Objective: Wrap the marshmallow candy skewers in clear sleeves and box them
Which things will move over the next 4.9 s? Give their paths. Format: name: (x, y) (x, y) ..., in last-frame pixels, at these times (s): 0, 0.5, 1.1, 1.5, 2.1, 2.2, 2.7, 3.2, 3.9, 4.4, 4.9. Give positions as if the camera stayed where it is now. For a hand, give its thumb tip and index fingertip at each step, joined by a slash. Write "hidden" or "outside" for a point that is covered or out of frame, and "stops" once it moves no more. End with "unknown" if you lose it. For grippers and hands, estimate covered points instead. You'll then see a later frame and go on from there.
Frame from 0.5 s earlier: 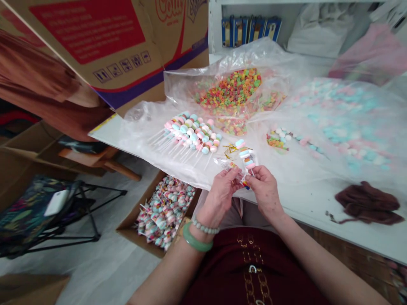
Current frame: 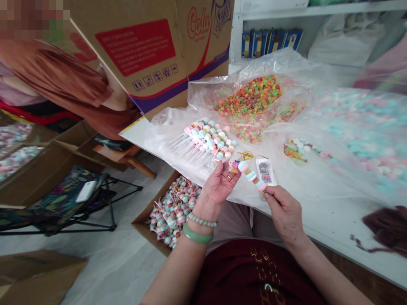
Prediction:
pastel marshmallow candy skewer: (254, 178) (254, 180) (249, 190) (249, 186) (248, 188) (247, 188) (247, 186) stops
clear printed plastic sleeve: (231, 166) (230, 167) (232, 172) (234, 173) (236, 175) (233, 174) (233, 175) stops
left hand: (221, 163)/(226, 164) (221, 163)/(225, 165) (233, 168)/(235, 171) (238, 171)/(240, 173) (237, 171)/(239, 176) (237, 174)/(238, 177) (238, 174)/(239, 175) (236, 172)/(237, 170) (234, 170)/(233, 169) (238, 172)/(238, 177) (234, 172)/(234, 174)
right hand: (268, 195)/(262, 191) (269, 198)/(261, 191) (259, 200)/(257, 201) (262, 198)/(256, 199) (257, 202)/(256, 201) (258, 203)/(259, 203) (260, 198)/(251, 196) (255, 200)/(257, 203) (255, 199)/(254, 203) (257, 199)/(254, 205) (256, 201)/(255, 201)

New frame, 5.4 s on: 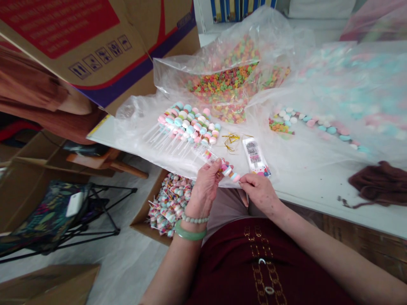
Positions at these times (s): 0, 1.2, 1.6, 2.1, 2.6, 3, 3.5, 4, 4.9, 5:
clear printed plastic sleeve: (215, 160) (215, 161) (211, 160) (212, 157) (213, 158) (216, 156) (216, 154) (217, 152) (214, 158) (213, 158)
left hand: (223, 158)/(223, 162) (218, 158)/(223, 159) (223, 158)/(227, 160) (219, 156)/(226, 155) (219, 157)/(226, 157) (219, 156)/(231, 160) (221, 158)/(229, 160) (224, 159)/(233, 160) (214, 153)/(223, 162) (218, 155)/(226, 164)
right hand: (240, 184)/(240, 190) (240, 183)/(241, 185) (245, 180)/(241, 185) (238, 185)/(237, 188) (237, 185)/(240, 188) (237, 184)/(234, 187) (238, 182)/(239, 184) (239, 181)/(236, 182) (241, 180)/(240, 181) (239, 180)/(240, 182)

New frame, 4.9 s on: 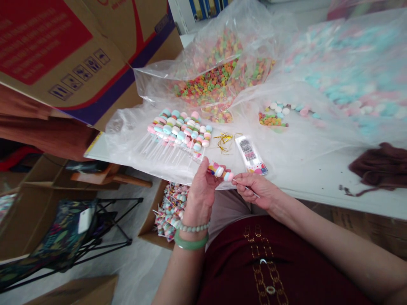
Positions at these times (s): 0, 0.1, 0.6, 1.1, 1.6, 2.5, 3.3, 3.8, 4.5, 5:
pastel marshmallow candy skewer: (223, 174) (224, 174) (224, 172) (224, 173) (223, 178) (233, 174) (228, 163) (228, 166) (216, 151) (223, 138)
clear printed plastic sleeve: (205, 163) (205, 163) (206, 160) (206, 161) (203, 159) (218, 158) (206, 145) (208, 151) (196, 140) (199, 124)
left hand: (206, 157)/(216, 165) (210, 159)/(218, 167) (216, 162)/(214, 157) (216, 159)/(221, 161) (205, 155)/(213, 154) (215, 148)/(225, 153) (207, 143)/(218, 149) (213, 138)/(220, 145) (202, 128)/(212, 135) (205, 113)/(213, 117)
right hand: (235, 182)/(235, 183) (234, 182)/(235, 184) (234, 180)/(234, 182) (237, 183)/(234, 188) (234, 192)/(231, 198) (245, 186)/(242, 191) (243, 183)/(240, 182) (243, 184)/(240, 187) (235, 171)/(230, 175) (229, 152)/(228, 155)

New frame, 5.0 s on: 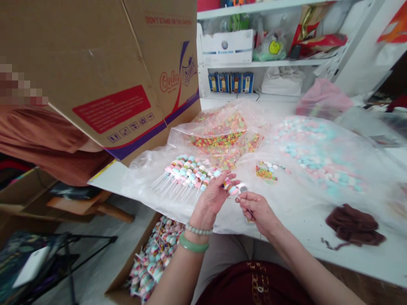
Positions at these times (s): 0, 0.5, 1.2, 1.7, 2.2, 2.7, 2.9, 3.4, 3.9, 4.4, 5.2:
pastel marshmallow candy skewer: (235, 189) (234, 180) (239, 176) (237, 179) (240, 177) (241, 178) (240, 178) (238, 177) (238, 178) (236, 181) (239, 179)
clear printed plastic sleeve: (220, 177) (220, 166) (226, 162) (227, 163) (228, 162) (231, 163) (230, 163) (227, 163) (225, 167) (224, 166) (230, 165)
left hand: (226, 171)/(229, 173) (224, 157)/(228, 160) (231, 158)/(232, 158) (227, 160)/(235, 161) (241, 163)/(237, 167) (243, 164)/(241, 168) (240, 163)/(242, 170) (230, 159)/(235, 162) (225, 159)/(227, 160) (220, 157)/(229, 160) (231, 161)/(235, 163)
right hand: (239, 200)/(238, 202) (244, 194)/(243, 196) (248, 186)/(247, 190) (245, 190)/(242, 195) (248, 188)/(247, 195) (250, 188)/(247, 193) (245, 189)/(242, 193) (243, 187)/(244, 193) (246, 187)/(245, 190) (244, 190)/(244, 194) (245, 189)/(244, 194)

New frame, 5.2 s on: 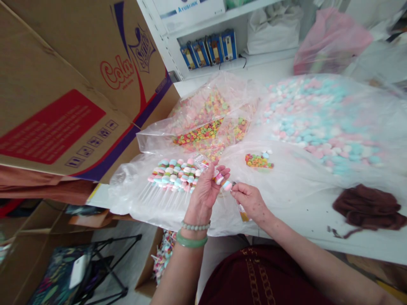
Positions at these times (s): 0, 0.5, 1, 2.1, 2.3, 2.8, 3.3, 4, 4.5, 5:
pastel marshmallow candy skewer: (224, 182) (227, 177) (222, 181) (227, 187) (230, 188) (233, 189) (239, 228) (226, 220) (227, 206) (221, 198)
clear printed plastic sleeve: (210, 168) (216, 165) (205, 165) (220, 165) (223, 166) (227, 169) (229, 201) (212, 201) (214, 192) (205, 186)
left hand: (211, 163)/(216, 164) (228, 176)/(229, 173) (211, 166)/(214, 166) (223, 169)/(230, 171) (229, 170)/(234, 173) (232, 171)/(236, 175) (237, 203)/(243, 209) (220, 208)/(223, 210) (220, 194)/(226, 196) (209, 187)/(217, 186)
right hand: (233, 192)/(232, 198) (233, 188)/(232, 191) (233, 191)/(231, 194) (237, 182)/(235, 185) (237, 183)/(236, 185) (237, 185)/(238, 188) (241, 228)/(245, 232) (236, 230)/(232, 227) (233, 217)/(234, 225) (227, 208)/(228, 212)

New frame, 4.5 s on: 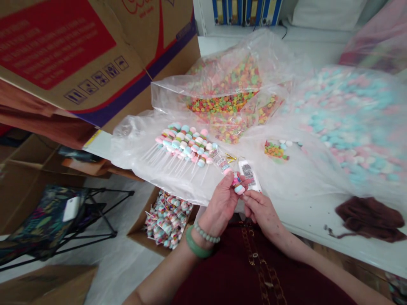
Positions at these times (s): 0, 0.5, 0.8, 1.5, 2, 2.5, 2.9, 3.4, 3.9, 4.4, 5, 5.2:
pastel marshmallow candy skewer: (238, 185) (234, 176) (233, 173) (230, 173) (232, 171) (231, 173) (231, 174) (229, 173) (231, 172) (232, 171) (231, 173) (233, 175)
clear printed plastic sleeve: (227, 169) (220, 160) (217, 161) (215, 161) (219, 160) (219, 161) (220, 163) (219, 163) (221, 162) stops
left hand: (233, 172)/(239, 175) (224, 162)/(232, 163) (225, 157)/(230, 163) (224, 160)/(223, 160) (226, 160)/(227, 159) (224, 159)/(224, 161) (224, 160)/(228, 163) (223, 159)/(226, 165) (227, 160)/(229, 164) (228, 162)/(231, 165) stops
right hand: (243, 197)/(240, 204) (240, 187)/(238, 191) (241, 183)/(241, 186) (240, 181)/(239, 185) (238, 180)/(237, 183) (236, 180)/(236, 183) (238, 182)/(236, 185) (238, 183)/(231, 176) (238, 178)/(238, 181) (237, 176)/(237, 181) (240, 176)/(236, 175) (242, 177)/(237, 175)

